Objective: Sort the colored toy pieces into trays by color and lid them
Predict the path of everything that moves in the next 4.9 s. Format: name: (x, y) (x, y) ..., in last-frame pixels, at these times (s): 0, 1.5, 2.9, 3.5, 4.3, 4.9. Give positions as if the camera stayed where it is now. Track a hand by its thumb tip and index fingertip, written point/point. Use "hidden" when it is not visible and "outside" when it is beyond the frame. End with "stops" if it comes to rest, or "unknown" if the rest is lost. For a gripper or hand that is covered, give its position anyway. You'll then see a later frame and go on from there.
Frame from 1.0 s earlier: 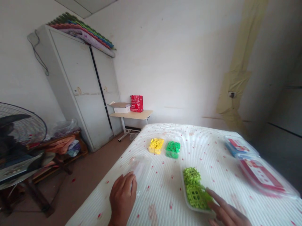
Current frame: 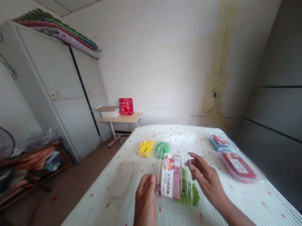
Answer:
clear lid with maroon and white label: (174, 178) (185, 180) (187, 182) (187, 184) stops
left hand: (155, 177)/(156, 182) (171, 160)/(168, 166) (171, 161)/(171, 162) (173, 180)/(171, 169) (174, 181)/(169, 170) (173, 181)/(167, 171)
right hand: (192, 165)/(189, 155) (187, 159)/(189, 165) (192, 162)/(191, 167) (198, 185)/(201, 192) stops

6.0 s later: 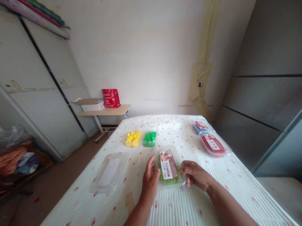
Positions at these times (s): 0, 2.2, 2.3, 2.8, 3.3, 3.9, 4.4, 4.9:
clear tray of lime green pieces: (169, 171) (231, 176) stops
clear lid with maroon and white label: (169, 166) (234, 173) stops
clear tray of dark green pieces: (150, 139) (150, 139) (150, 139) (150, 139) (153, 149) (156, 167) stops
clear lid with red and white label: (110, 172) (110, 172) (110, 172) (110, 172) (111, 170) (115, 160) (149, 156) (156, 162)
left hand: (160, 168)/(155, 156) (164, 177)/(163, 164) (157, 175)/(158, 164) (113, 178)/(107, 166) (114, 179)/(111, 167) (105, 171)/(115, 156) (133, 159)/(142, 154) (144, 161)/(146, 158)

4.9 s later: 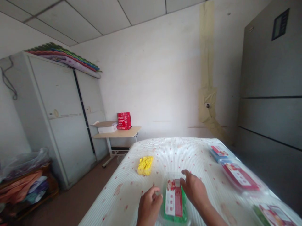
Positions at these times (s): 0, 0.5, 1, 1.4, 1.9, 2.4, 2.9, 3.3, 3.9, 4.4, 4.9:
clear tray of dark green pieces: (175, 204) (175, 202) (175, 203) (175, 203) (175, 203) (176, 204) (177, 203) (178, 192) (200, 160) (203, 157) (203, 157)
clear lid with red and white label: (174, 198) (174, 197) (174, 198) (174, 198) (175, 199) (175, 199) (176, 198) (177, 187) (199, 155) (202, 152) (202, 152)
left hand: (160, 196)/(161, 192) (161, 177)/(161, 177) (165, 173)/(163, 180) (166, 174)/(165, 180) (166, 175)/(164, 181) (166, 175)/(164, 180) (162, 178)/(162, 184) (157, 180)/(158, 181) (159, 181)/(159, 181) (160, 181)/(160, 183) (140, 189)/(142, 189)
right hand: (184, 179)/(182, 173) (183, 175)/(184, 181) (184, 174)/(187, 182) (183, 175)/(187, 182) (183, 175)/(186, 182) (183, 175)/(184, 182) (183, 180)/(184, 178) (166, 206)/(164, 202) (194, 159)/(191, 158) (200, 156)/(197, 154) (167, 171)/(161, 162)

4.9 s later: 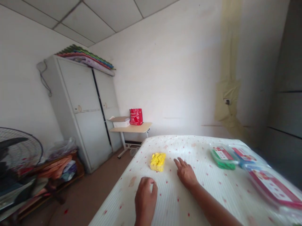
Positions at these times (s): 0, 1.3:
clear tray of yellow pieces: (158, 161) (185, 204)
left hand: (154, 184)/(156, 184) (140, 185)/(154, 177)
right hand: (181, 169)/(175, 159) (192, 197)/(186, 185)

